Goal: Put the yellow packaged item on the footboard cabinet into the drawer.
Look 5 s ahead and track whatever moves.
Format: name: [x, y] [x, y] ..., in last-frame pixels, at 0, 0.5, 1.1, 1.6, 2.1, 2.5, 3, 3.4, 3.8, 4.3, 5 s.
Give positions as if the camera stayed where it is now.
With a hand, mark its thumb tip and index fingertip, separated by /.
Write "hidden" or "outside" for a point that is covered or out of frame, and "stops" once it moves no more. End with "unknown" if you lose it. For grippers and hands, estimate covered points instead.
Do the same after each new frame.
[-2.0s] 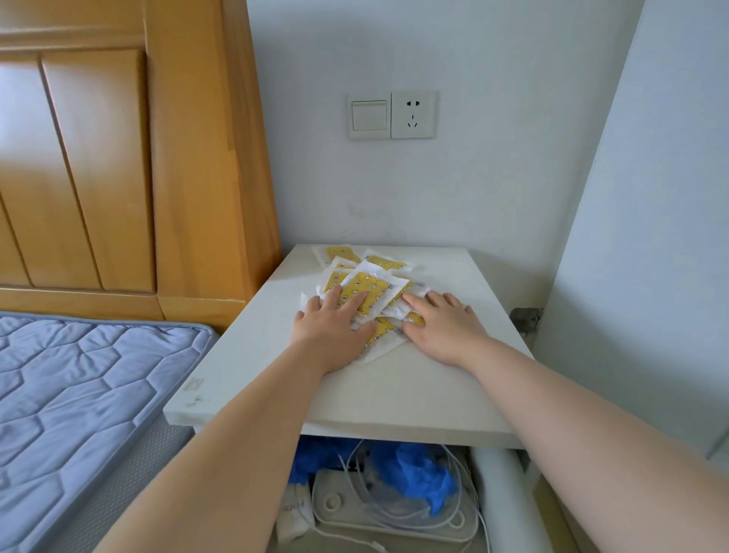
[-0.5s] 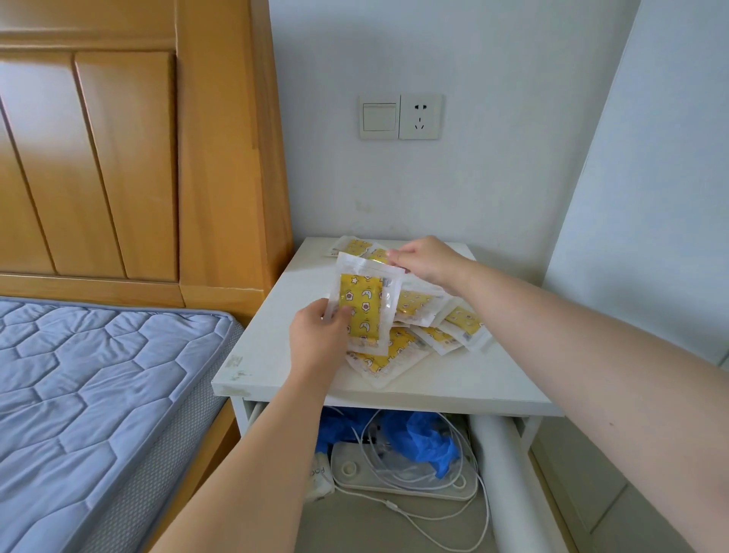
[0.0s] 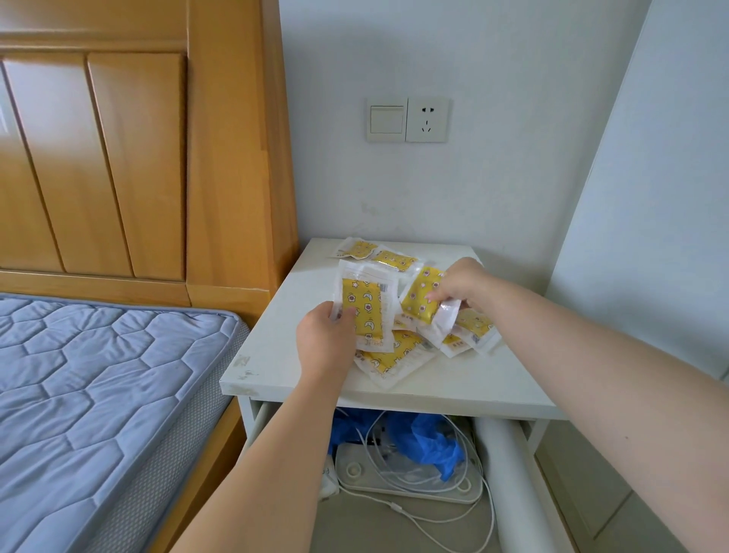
yellow patterned packet: [363, 308] [365, 320] [333, 280] [342, 278] [346, 280] [358, 287] [363, 278] [342, 268] [383, 314] hidden hidden
yellow patterned packet: [424, 293] [389, 290] [354, 291] [363, 292] [367, 294] [381, 309] [380, 307] [368, 299] [406, 348] [383, 495] [357, 518]
yellow patterned packet: [424, 307] [424, 307] [424, 307] [423, 307] [435, 296] [463, 307] [476, 324] [478, 315] [473, 344] [448, 444] outside
left hand: [346, 304]/[350, 322] [340, 294]/[354, 322] [343, 299]/[343, 300] [352, 299]/[350, 300] [358, 301]/[354, 299] [363, 308]/[358, 302] [357, 309]/[353, 295] [342, 301]/[338, 291] [390, 361]/[390, 333] [389, 502]/[401, 491] [360, 516]/[364, 497]
right hand: [424, 295]/[439, 291] [394, 286]/[395, 277] [425, 287]/[446, 283] [445, 312]/[407, 287] [442, 305]/[432, 283] [447, 314]/[460, 309] [470, 326]/[471, 325] [465, 309]/[470, 305] [459, 334]/[462, 322] [430, 432]/[436, 408] outside

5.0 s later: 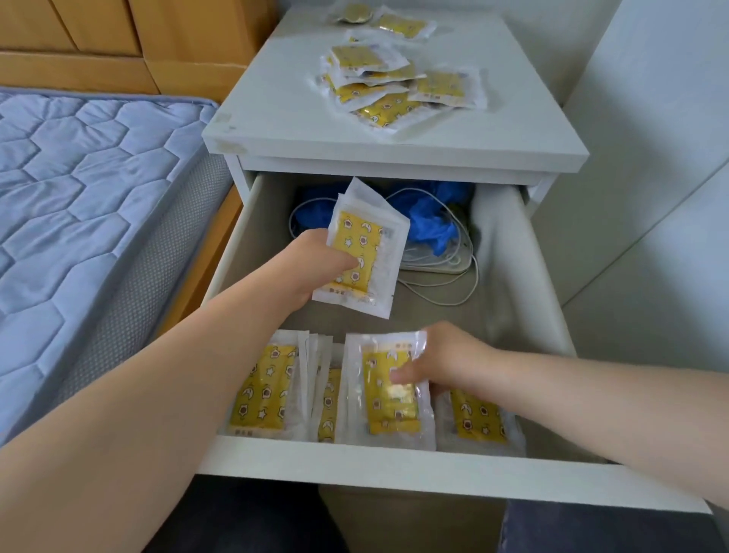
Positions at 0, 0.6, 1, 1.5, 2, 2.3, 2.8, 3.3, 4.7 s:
yellow patterned packet: [355, 253] [377, 277] [436, 286] [459, 401] [467, 407] [468, 407] [469, 407] [470, 405] hidden
yellow patterned packet: [390, 390] [392, 384] [392, 384] [404, 392] [405, 399] [406, 399] [407, 398] [408, 398] hidden
left hand: [359, 260]/[362, 246] [377, 291]/[376, 273] [404, 331]/[407, 296] [403, 404]/[417, 336] [388, 415]/[417, 358] [406, 386]/[418, 341] [403, 404]/[416, 358] [408, 295]/[416, 279] [372, 82]/[374, 52]
right hand: [385, 379]/[397, 368] [398, 250]/[416, 220] [442, 264]/[448, 255] [451, 407]/[450, 366] [458, 421]/[436, 356] [433, 387]/[446, 347] [448, 412]/[448, 372] [441, 294]/[439, 281] [428, 45]/[436, 52]

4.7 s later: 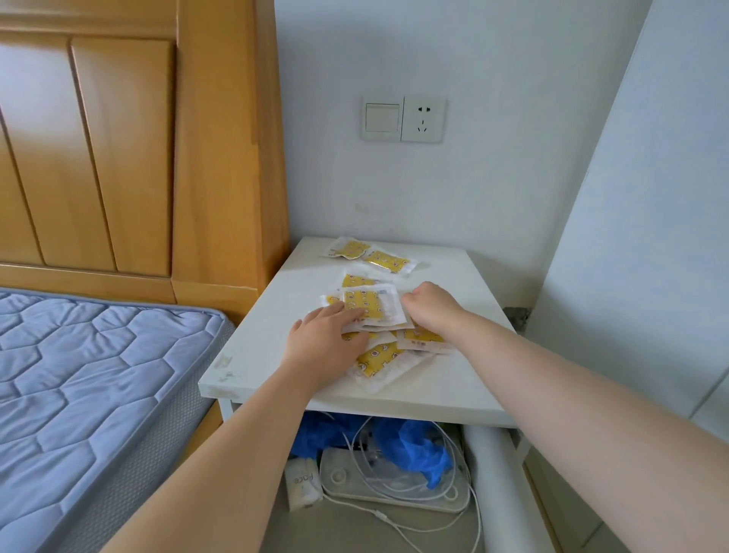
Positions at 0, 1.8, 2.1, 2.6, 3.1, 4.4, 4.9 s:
yellow patterned packet: [423, 334] [423, 334] [423, 334] [437, 336] [450, 338] [364, 320] [380, 309]
yellow patterned packet: [363, 304] [388, 315] [391, 319] [356, 300] [308, 292] [307, 294] [319, 295]
left hand: [362, 329]/[364, 301] [368, 323]/[371, 313] [367, 323]/[372, 311] [342, 298]/[345, 303] [302, 293]/[302, 291] [295, 292]/[295, 296] [306, 290]/[307, 294]
right hand: [409, 298]/[416, 306] [398, 303]/[405, 299] [387, 303]/[412, 297] [350, 290]/[359, 284] [412, 319]/[446, 322] [355, 308]/[385, 296] [383, 298]/[409, 282]

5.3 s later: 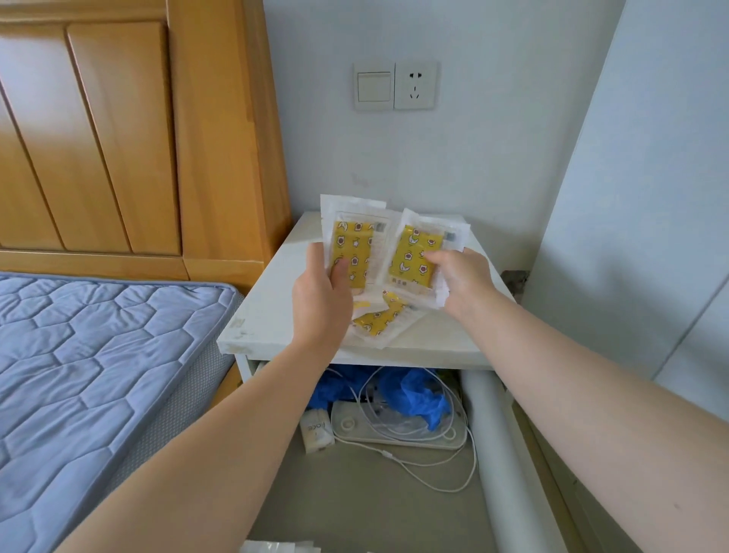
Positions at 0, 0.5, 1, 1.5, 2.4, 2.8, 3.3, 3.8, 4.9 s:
yellow patterned packet: [415, 255] [436, 328] [380, 452] outside outside stops
yellow patterned packet: [352, 253] [360, 333] [316, 428] [311, 413] [380, 467] outside outside outside hidden
yellow patterned packet: [344, 302] [344, 302] [344, 302] [344, 302] [344, 302] [344, 302] [344, 302] [344, 302] [366, 294]
left hand: [339, 255]/[338, 260] [348, 332]/[347, 323] [309, 415]/[306, 410] [297, 403]/[294, 400] outside/[358, 494] outside/[359, 538] outside outside/[361, 549] [362, 305]/[358, 285]
right hand: [420, 258]/[424, 253] [442, 328]/[444, 311] [387, 440]/[381, 421] outside [387, 447]/[389, 446] outside/[374, 540] outside outside [387, 320]/[400, 282]

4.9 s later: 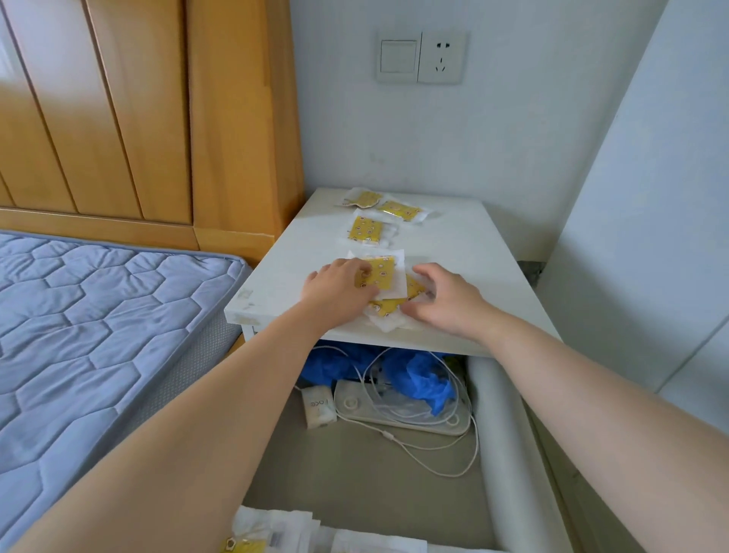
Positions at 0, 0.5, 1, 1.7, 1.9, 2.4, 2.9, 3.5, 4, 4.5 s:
yellow patterned packet: [377, 274] [391, 285] [424, 277] [349, 239] [320, 224] [326, 215] [351, 230] [360, 239] [357, 239] [373, 247]
yellow patterned packet: [395, 300] [415, 312] [429, 326] hidden hidden hidden hidden hidden hidden hidden
yellow patterned packet: [366, 230] [366, 230] [366, 230] [366, 230] [366, 230] [371, 233] [419, 280] [420, 280] [420, 280] [408, 308]
yellow patterned packet: [400, 210] [400, 210] [400, 210] [400, 210] [400, 210] [400, 210] [419, 248] [427, 250] [454, 226] [425, 286]
left hand: [373, 284]/[369, 263] [389, 304]/[390, 278] [419, 262]/[408, 274] [345, 249]/[340, 258] [318, 239]/[314, 247] [325, 229]/[317, 232] [349, 241]/[345, 237] [357, 250]/[352, 244] [355, 247]/[349, 240] [367, 256]/[360, 252]
right hand: [397, 301]/[413, 263] [427, 262]/[435, 249] [451, 269]/[461, 244] [430, 241]/[425, 246] [388, 249]/[396, 225] [375, 229]/[377, 221] [436, 257]/[421, 261] [423, 257]/[454, 234] [444, 221]/[447, 226] [418, 267]/[427, 275]

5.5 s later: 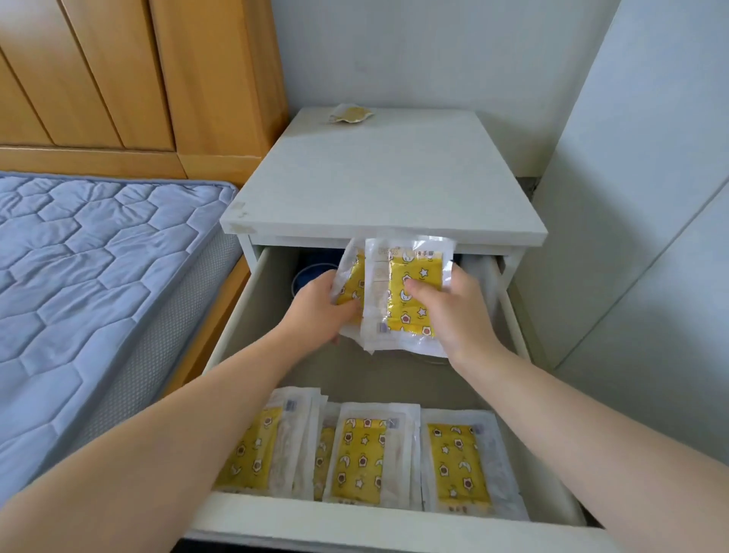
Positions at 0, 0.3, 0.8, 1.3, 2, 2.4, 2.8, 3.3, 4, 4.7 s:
yellow patterned packet: [352, 282] [329, 300] [346, 305] [376, 328] [462, 481] [455, 476] [452, 467] [452, 467] hidden hidden
yellow patterned packet: [415, 294] [402, 355] [366, 464] [361, 452] [374, 459] [366, 462] [364, 459] [364, 459] hidden hidden
left hand: [361, 297]/[358, 295] [330, 303]/[320, 297] [344, 309]/[335, 302] [371, 337]/[371, 322] [375, 469]/[397, 427] [381, 472]/[397, 418] [386, 402]/[392, 390] [381, 298]/[393, 297] [362, 175]/[357, 153] [365, 136]/[359, 113]
right hand: [405, 279]/[404, 270] [397, 339]/[394, 338] [374, 466]/[392, 445] [385, 307]/[403, 294] [440, 461]/[426, 410] [418, 466]/[423, 451] [413, 400]/[406, 390] [430, 308]/[414, 308] [419, 182]/[431, 175] [408, 155]/[413, 160]

